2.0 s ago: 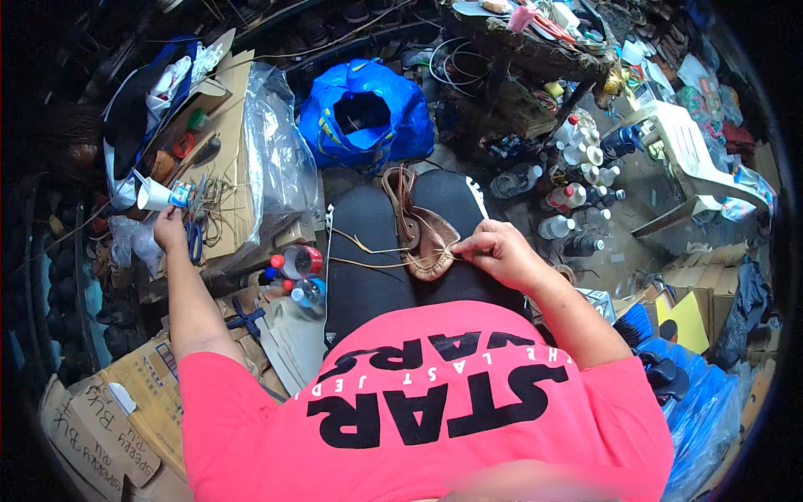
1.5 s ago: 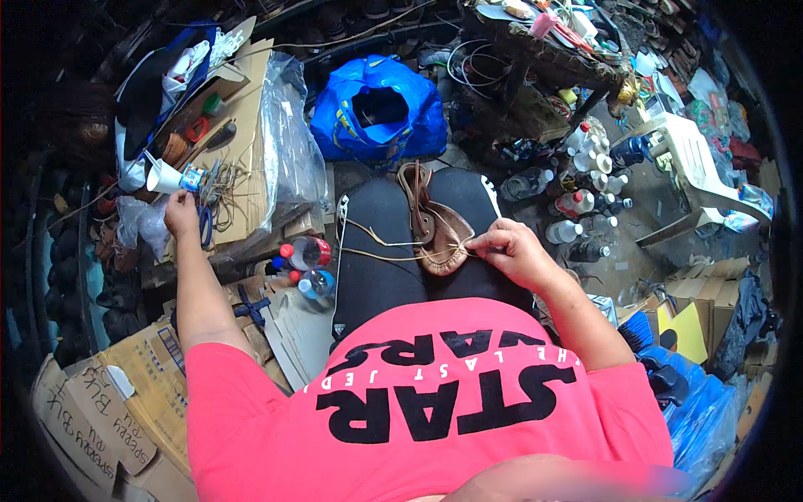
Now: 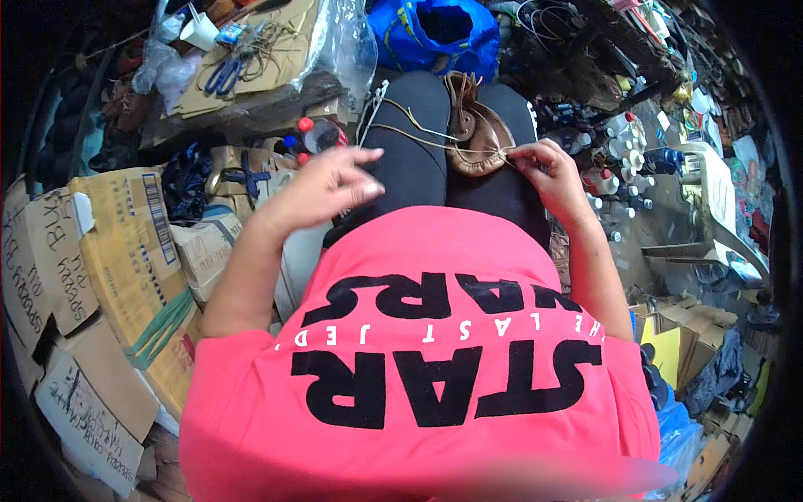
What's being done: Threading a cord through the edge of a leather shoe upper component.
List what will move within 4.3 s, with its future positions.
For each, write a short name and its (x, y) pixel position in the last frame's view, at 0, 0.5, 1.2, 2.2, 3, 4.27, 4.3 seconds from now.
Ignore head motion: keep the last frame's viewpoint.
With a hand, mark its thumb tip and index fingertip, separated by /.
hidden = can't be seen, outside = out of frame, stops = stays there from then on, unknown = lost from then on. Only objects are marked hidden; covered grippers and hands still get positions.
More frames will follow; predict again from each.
brown leather shoe upper: (477, 133) (484, 136) (478, 136) (488, 140) (484, 155) (489, 129) (489, 130)
tan stitching cord: (429, 142) (469, 143) (473, 150) (492, 155) (497, 155) (410, 108) (411, 107)
left hand: (374, 195)/(382, 169) (432, 133)/(437, 125) (435, 145)/(442, 140) (465, 142)/(478, 144) (479, 144)/(491, 144) (482, 157)/(488, 151) (482, 157)/(488, 151)
right hand: (521, 164)/(514, 156) (529, 165)/(521, 156) (525, 182)/(511, 164) (533, 178)/(511, 161) (526, 168)/(507, 154) (504, 164)/(502, 152) (505, 165)/(504, 154)

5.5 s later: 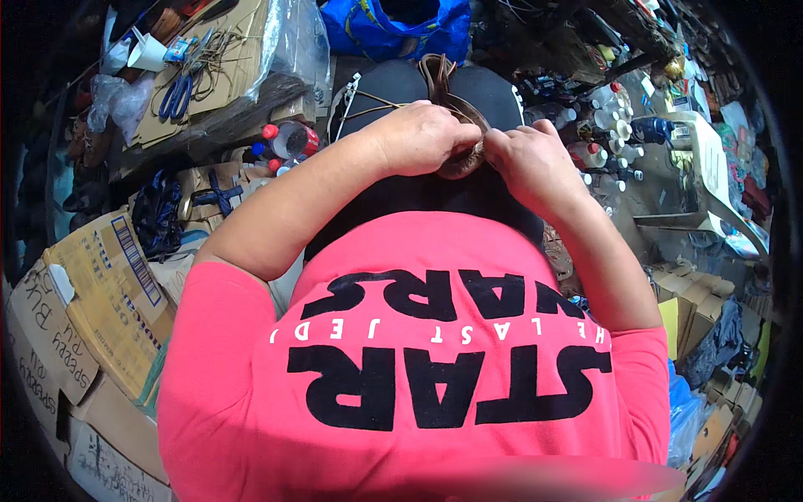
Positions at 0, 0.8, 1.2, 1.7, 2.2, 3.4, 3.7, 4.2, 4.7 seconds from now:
brown leather shoe upper: (463, 120) (449, 124) (453, 121) (448, 122) (454, 121) (459, 147) (457, 154) (453, 155) (454, 126)
tan stitching cord: (374, 104) (479, 134) (411, 130) (458, 137) (408, 124) (492, 143) (486, 153) (375, 88) (431, 116)
left hand: (452, 146)/(454, 143) (410, 134)/(410, 131) (340, 128)/(342, 128) (347, 142)/(345, 137) (281, 78)/(284, 52) (469, 150)/(490, 148) (463, 158)/(486, 158) (468, 151)/(479, 143) (386, 93)/(388, 84)
right hand: (500, 156)/(500, 154) (542, 82)/(532, 82) (477, 128)/(487, 126) (577, 190)/(568, 180) (612, 228)/(606, 219) (507, 165)/(495, 154) (508, 162)/(493, 160) (486, 162)/(483, 153) (520, 136)/(522, 129)

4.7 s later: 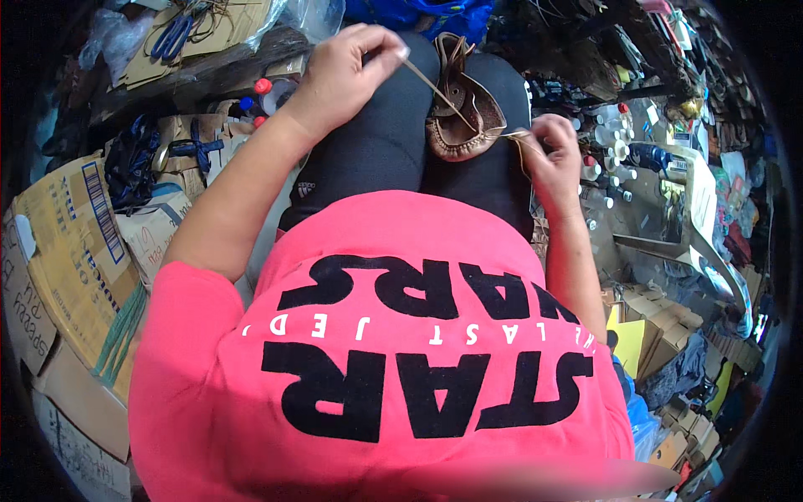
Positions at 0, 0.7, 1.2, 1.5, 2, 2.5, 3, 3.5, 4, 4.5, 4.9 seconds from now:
brown leather shoe upper: (463, 112) (466, 111) (474, 101) (478, 105) (473, 130) (473, 135) (471, 136) (471, 133) (465, 130) (466, 111) (470, 111)
tan stitching cord: (442, 97) (442, 89) (396, 79) (405, 85) (509, 146) (505, 147) (502, 140) (502, 140) (483, 131) (458, 117) (480, 132)
left hand: (401, 63)/(405, 54) (380, 29)/(381, 33) (474, 170)/(469, 138) (481, 173)/(478, 149) (481, 115)/(502, 113) (476, 126)/(502, 118) (478, 128)/(499, 122) (480, 129)/(496, 125) (477, 122)/(495, 116) (428, 118)/(446, 115) (447, 117)/(465, 116)
right hand: (527, 135)/(530, 129) (584, 171)/(568, 173) (503, 136)/(511, 144) (516, 164)/(537, 171) (540, 167)/(530, 147) (536, 163)/(525, 148) (531, 152)/(515, 139) (523, 148)/(510, 140) (502, 143)/(499, 130) (515, 169)/(499, 143) (525, 158)/(500, 136)

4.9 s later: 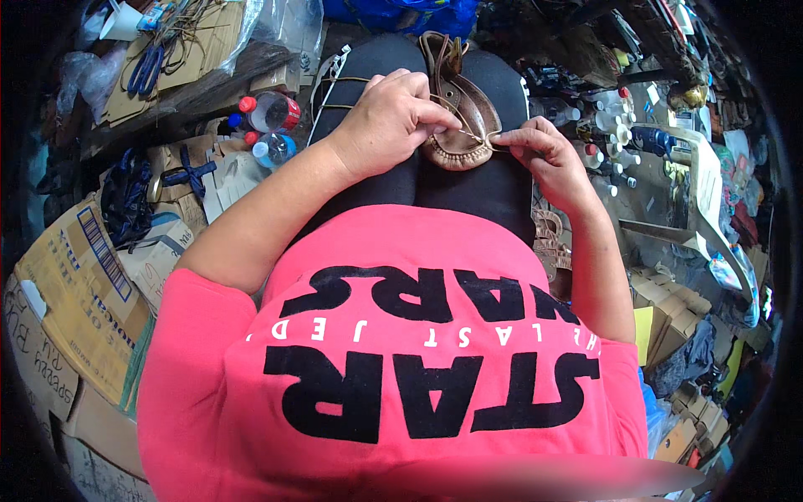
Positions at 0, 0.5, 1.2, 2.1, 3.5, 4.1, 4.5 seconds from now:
tan stitching cord: (474, 137) (363, 73) (372, 70) (510, 146) (495, 146) (432, 104) (439, 113)
left hand: (438, 124)/(456, 123) (452, 128)/(468, 125) (465, 136)/(468, 129) (468, 146)/(466, 142) (466, 142)/(462, 134) (314, 56)/(312, 66) (245, 82)/(245, 68)
right hand: (523, 160)/(496, 139) (521, 160)/(491, 136) (490, 145)/(489, 138) (543, 141)/(547, 140) (518, 153)/(520, 147) (613, 152)/(607, 147) (566, 190)/(562, 181)

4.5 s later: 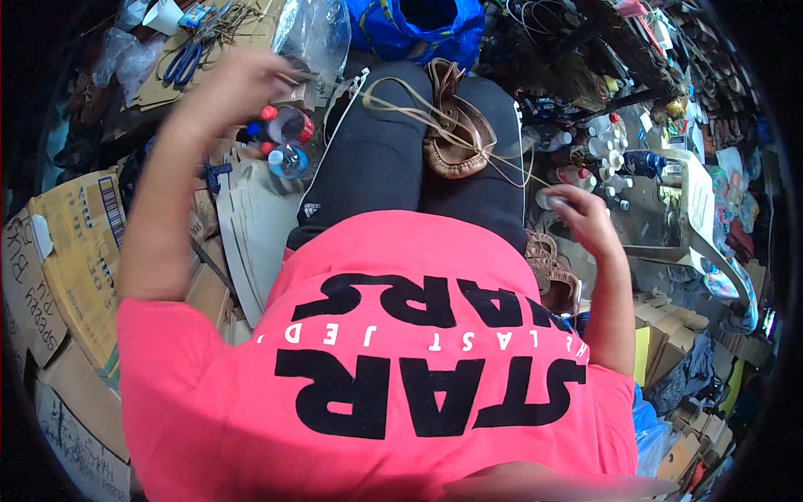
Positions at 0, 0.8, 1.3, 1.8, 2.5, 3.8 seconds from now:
brown leather shoe upper: (458, 131) (457, 146) (457, 147) (453, 156) (453, 131) (455, 133)
tan stitching cord: (439, 128) (502, 157) (391, 74) (394, 75) (445, 150) (444, 128)
left hand: (273, 88)/(274, 76) (472, 141)/(478, 130) (469, 148)/(478, 147) (455, 163)/(475, 161) (388, 159)/(384, 147) (450, 80)/(428, 61)
right hand: (557, 204)/(553, 196) (510, 155)/(507, 144) (491, 165)/(490, 155) (502, 170)/(488, 165) (630, 186)/(617, 175) (478, 152)/(483, 142)

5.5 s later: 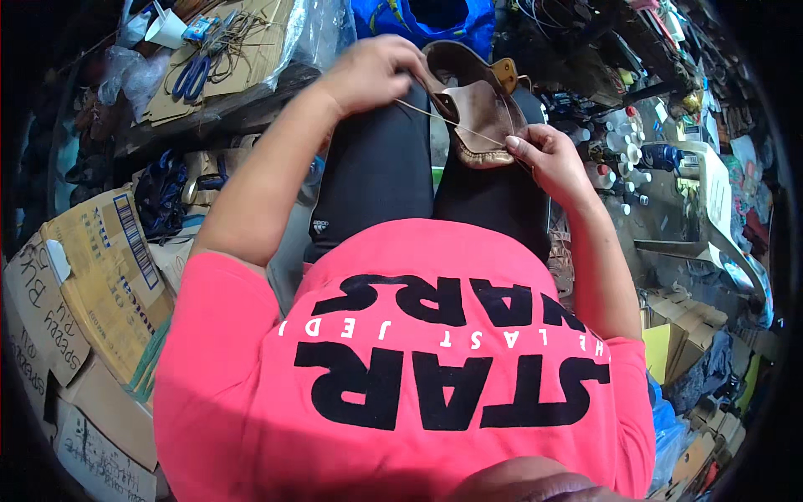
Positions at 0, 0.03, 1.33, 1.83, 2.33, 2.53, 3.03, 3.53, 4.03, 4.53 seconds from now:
brown leather shoe upper: (477, 110) (476, 110) (481, 134) (484, 147) (480, 148) (480, 147) (485, 138) (479, 129) (480, 132) (483, 139)
tan stitching cord: (448, 122) (440, 117) (524, 163) (526, 166) (396, 80) (518, 160) (500, 151) (475, 148) (497, 158) (512, 168)
left hand: (403, 80)/(423, 73) (394, 74)/(411, 66) (477, 133)/(499, 125) (487, 143)/(501, 135) (488, 144)/(499, 136) (489, 144)/(501, 137) (473, 141)/(484, 121) (430, 146)/(459, 136) (465, 145)/(479, 143) (473, 145)/(486, 145)
right hand: (508, 138)/(509, 150) (508, 138)/(509, 149) (548, 173)/(539, 157) (539, 159)/(530, 148) (529, 155)/(518, 145) (533, 157)/(519, 148) (519, 160)/(514, 149) (524, 182)/(511, 161) (537, 172)/(512, 155) (539, 175)/(509, 156)

